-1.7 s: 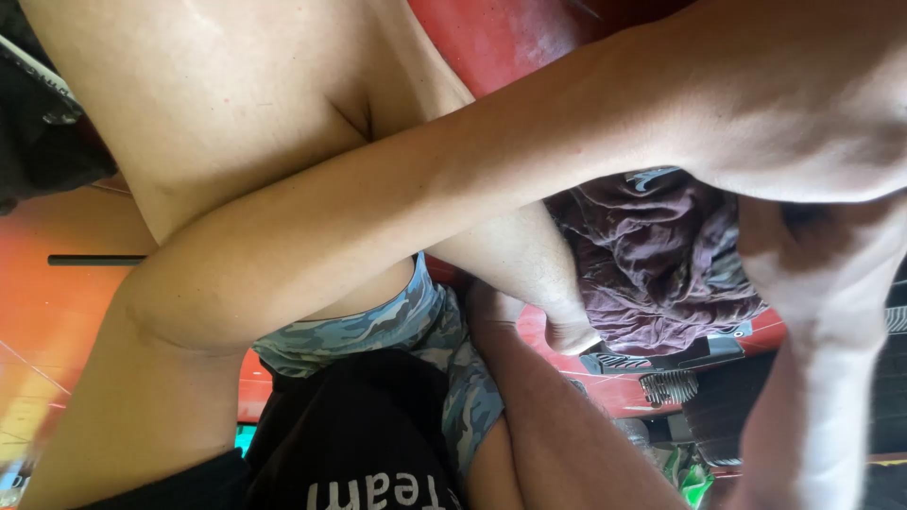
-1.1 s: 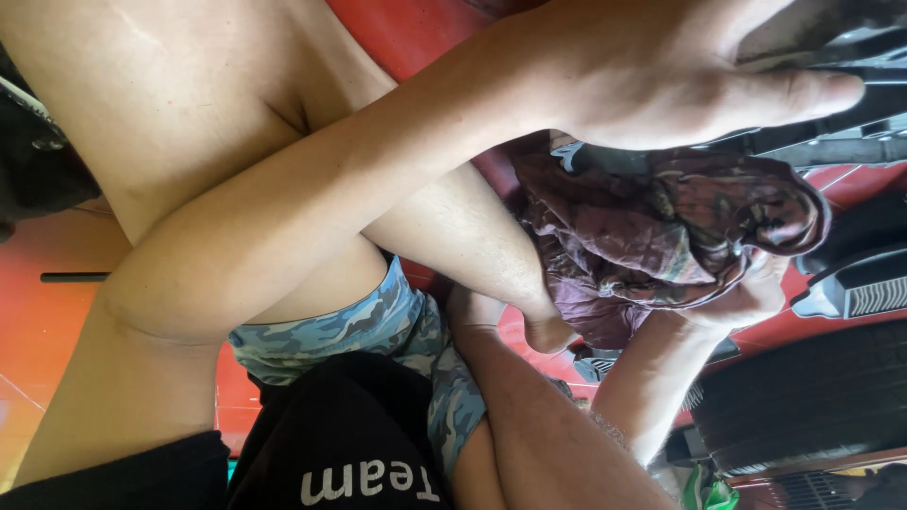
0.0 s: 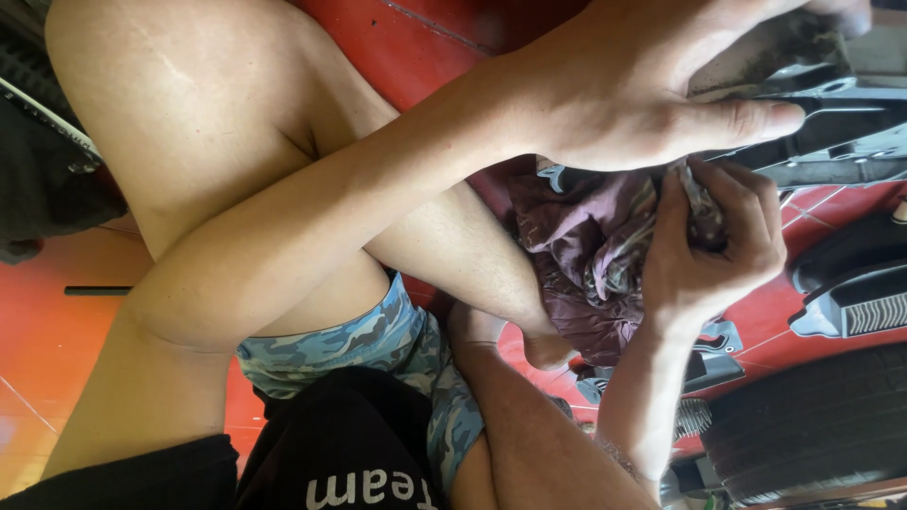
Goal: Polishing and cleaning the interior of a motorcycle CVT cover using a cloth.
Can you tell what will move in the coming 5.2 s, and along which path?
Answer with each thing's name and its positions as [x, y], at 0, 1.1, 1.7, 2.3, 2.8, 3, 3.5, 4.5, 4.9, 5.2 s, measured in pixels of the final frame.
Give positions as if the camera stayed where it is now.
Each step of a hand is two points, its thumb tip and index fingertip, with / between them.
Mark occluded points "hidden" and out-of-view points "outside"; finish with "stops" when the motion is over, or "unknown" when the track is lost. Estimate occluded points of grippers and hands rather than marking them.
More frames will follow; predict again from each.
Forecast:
purple patterned cloth: [602, 255] [592, 260] [589, 260] [590, 258] [582, 257] [588, 253] [583, 258] [584, 265] [638, 266] [706, 268]
grey metal CVT cover: [815, 120] [807, 116] [810, 117] [812, 115] [802, 113] [809, 116] [802, 122] [803, 134] outside outside
left hand: [773, 118]/[840, 19] [809, 115]/outside [809, 119]/outside [807, 113]/outside [776, 96]/[788, 42] [779, 95]/[765, 65] [775, 107]/[765, 65] [774, 115]/[783, 43] [799, 71]/outside [851, 34]/outside
right hand: [670, 182]/[693, 162] [687, 143]/[712, 111] [643, 121]/[667, 105] [646, 100]/[664, 115] [653, 101]/[668, 122] [625, 100]/[651, 129] [646, 120]/[658, 88] [618, 130]/[640, 103] [640, 113]/[675, 70] [679, 99]/[730, 28]

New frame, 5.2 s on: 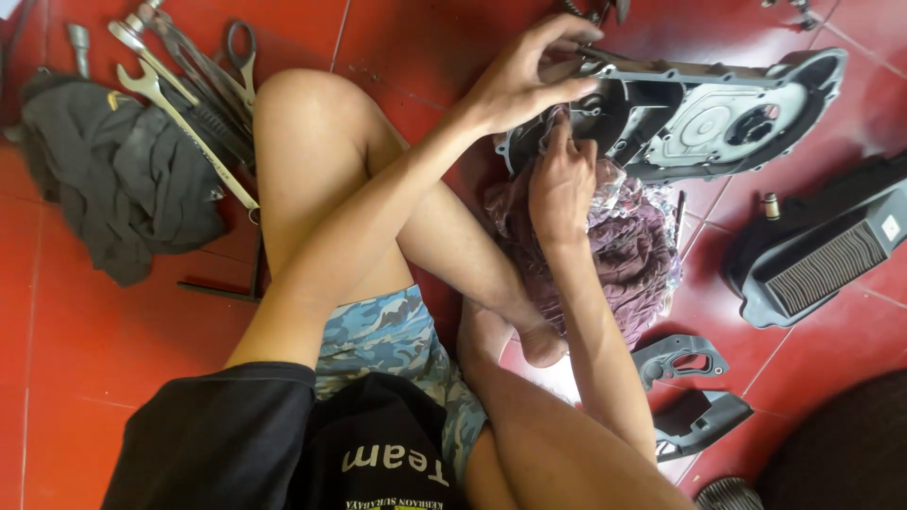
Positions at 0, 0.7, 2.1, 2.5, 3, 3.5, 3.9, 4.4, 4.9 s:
purple patterned cloth: [609, 248] [606, 254] [572, 243] [578, 261] [566, 226] [566, 248] stops
grey metal CVT cover: [673, 116] [681, 133] [662, 110] [663, 113] [658, 104] [657, 111] stops
left hand: [589, 91]/[599, 43] [548, 59]/[576, 47] [548, 70]/[556, 85] [552, 89]/[559, 76] stops
right hand: [555, 154]/[562, 117] [548, 159]/[566, 101] [536, 152]/[539, 125] [543, 169]/[536, 153] [609, 146]/[610, 134] [545, 134]/[550, 131] [549, 132]/[564, 143] [547, 131]/[553, 132] [553, 142]/[550, 131]

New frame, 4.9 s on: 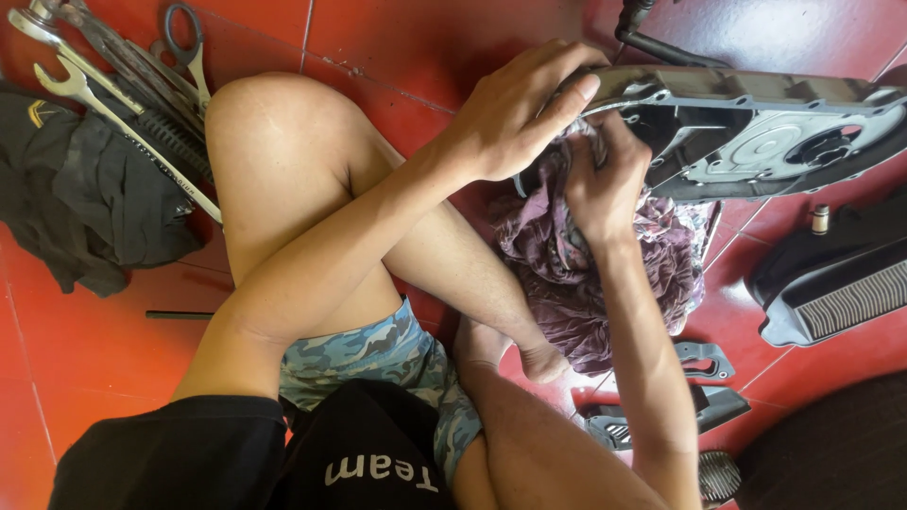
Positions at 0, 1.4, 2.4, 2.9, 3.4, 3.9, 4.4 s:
grey metal CVT cover: [726, 132] [702, 122] [694, 121] [684, 114] [676, 111] [669, 106] [664, 104]
left hand: [586, 89]/[599, 65] [579, 91]/[589, 67] [572, 87]/[585, 70] [568, 83]/[583, 68] [568, 86]/[579, 66] [568, 88]/[574, 67] [563, 91]/[571, 71]
right hand: [583, 138]/[580, 126] [614, 110]/[611, 101] [592, 122]/[607, 122] [606, 116]/[611, 126] [599, 110]/[605, 119] [623, 152]/[615, 128] [590, 130]/[609, 136]

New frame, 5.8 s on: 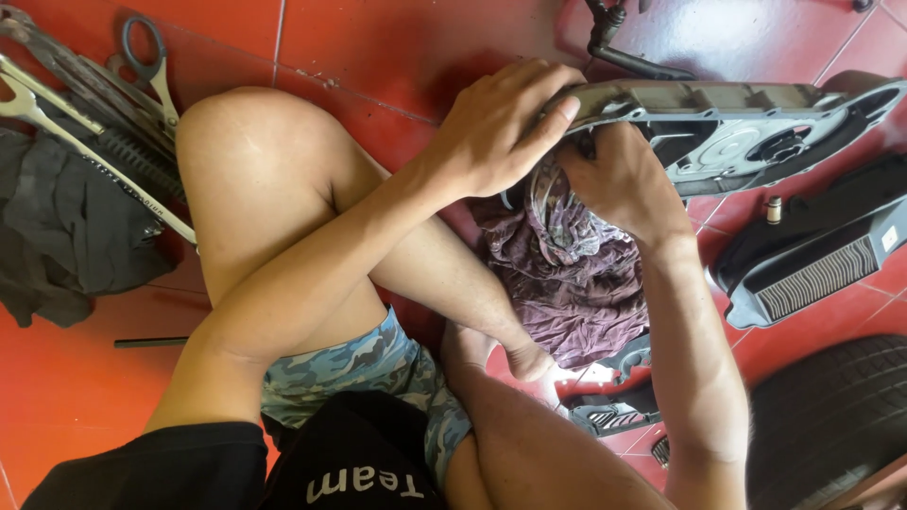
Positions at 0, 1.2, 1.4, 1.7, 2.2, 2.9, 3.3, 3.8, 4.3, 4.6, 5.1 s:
purple patterned cloth: [570, 269] [566, 252] [569, 255] [565, 257] [569, 257] [558, 264] [557, 264] [552, 264] [558, 258] [556, 265] [649, 303]
grey metal CVT cover: [709, 139] [690, 110] [691, 112] [690, 114] [692, 124] [696, 132] [684, 130] [683, 131] [665, 118] [663, 89] [663, 89]
left hand: [570, 107]/[577, 84] [558, 94]/[556, 78] [558, 94]/[555, 78] [560, 98]/[559, 76] [561, 101]/[565, 74] [566, 112]/[574, 81] [563, 110]/[567, 78] [562, 110]/[561, 79] [557, 57]/[570, 36] [516, 114]/[526, 79] [619, 229]/[626, 199]
right hand: [569, 155]/[575, 159] [564, 124]/[570, 129] [566, 125]/[570, 125] [570, 124]/[574, 115] [611, 206]/[618, 183] [585, 146]/[589, 139] [575, 138]/[592, 160] [579, 145]/[595, 146] [611, 255]/[626, 227] [577, 229]/[599, 216] [610, 194]/[618, 186]

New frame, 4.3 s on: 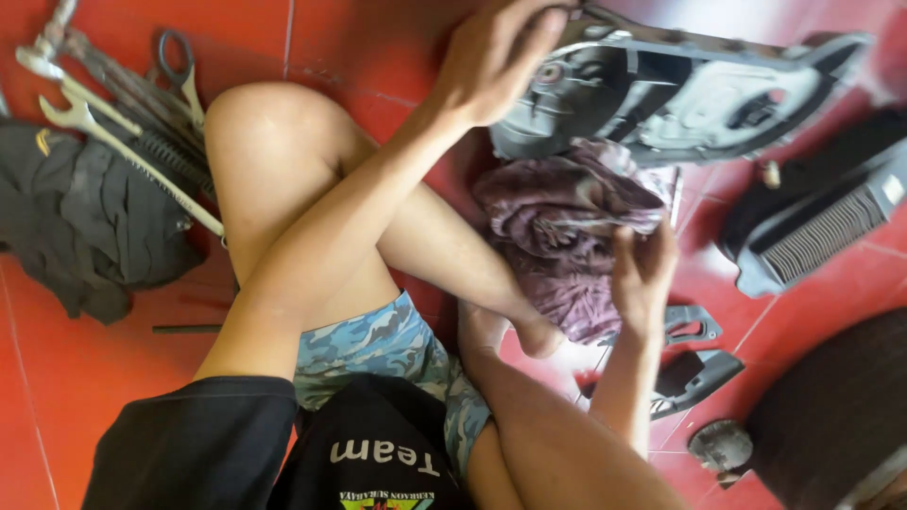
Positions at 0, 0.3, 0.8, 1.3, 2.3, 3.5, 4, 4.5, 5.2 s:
purple patterned cloth: [567, 234] [567, 244] [660, 275] [675, 279] [563, 233] [595, 263] [716, 212] outside [691, 184]
grey metal CVT cover: [673, 92] [669, 63] stops
left hand: [551, 23]/[566, 5] [514, 80]/[523, 47] [623, 194]/[626, 161] [596, 188]/[593, 154] [559, 305]/[584, 310] [569, 211]/[576, 183] [832, 194]/[868, 171] [755, 261]/[765, 230] [651, 216]/[665, 142]
right hand: [620, 228]/[635, 200] [587, 206]/[610, 194] [612, 159]/[621, 152] [658, 195]/[645, 200] [589, 246]/[594, 233] [668, 236]/[659, 220] [714, 248]/[723, 235] outside [838, 115]/[849, 102]

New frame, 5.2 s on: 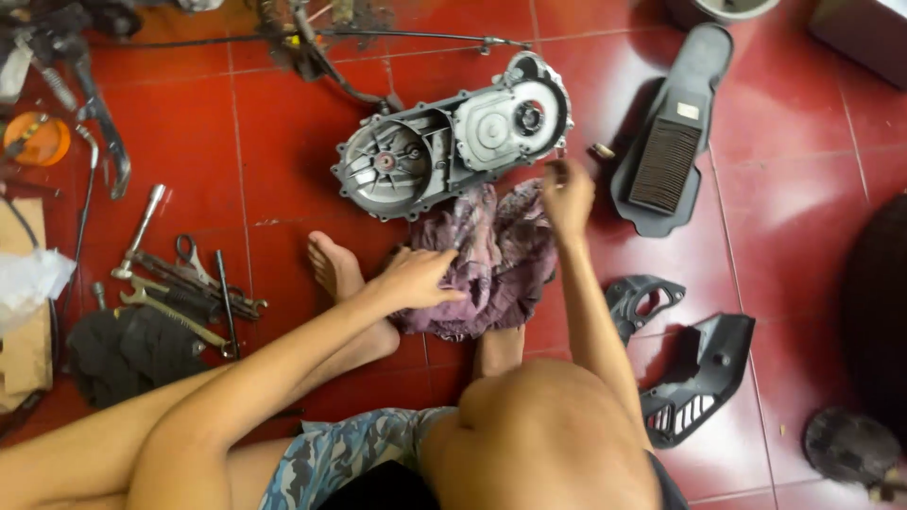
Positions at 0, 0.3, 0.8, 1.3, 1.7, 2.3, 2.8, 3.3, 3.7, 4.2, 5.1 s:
purple patterned cloth: [482, 262] [478, 256] [457, 251] [452, 248] [432, 251] [469, 267] [427, 302] [398, 330] [390, 333] [387, 329] [408, 327]
grey metal CVT cover: [456, 142] [456, 142] [456, 142] [456, 142] [456, 142] [456, 142] [456, 142] [479, 207] [485, 219] [472, 221] [467, 236]
left hand: [464, 293]/[454, 251] [463, 224]/[461, 220] [453, 219]/[452, 202] [455, 148]/[462, 154] [478, 94]/[487, 107] [532, 175]/[521, 158] [442, 215]/[445, 232] [433, 294]/[420, 267] [261, 199]/[266, 193] [343, 205]/[362, 207] [363, 214]/[390, 223]
right hand: [545, 180]/[546, 171] [572, 177]/[584, 167] [546, 193]/[549, 189] [550, 177]/[548, 160] [477, 177]/[479, 161] [544, 213]/[551, 188] [459, 233]/[469, 216] [439, 266]/[424, 240] [412, 260]/[393, 237] [399, 239]/[395, 238] [426, 253]/[423, 249]

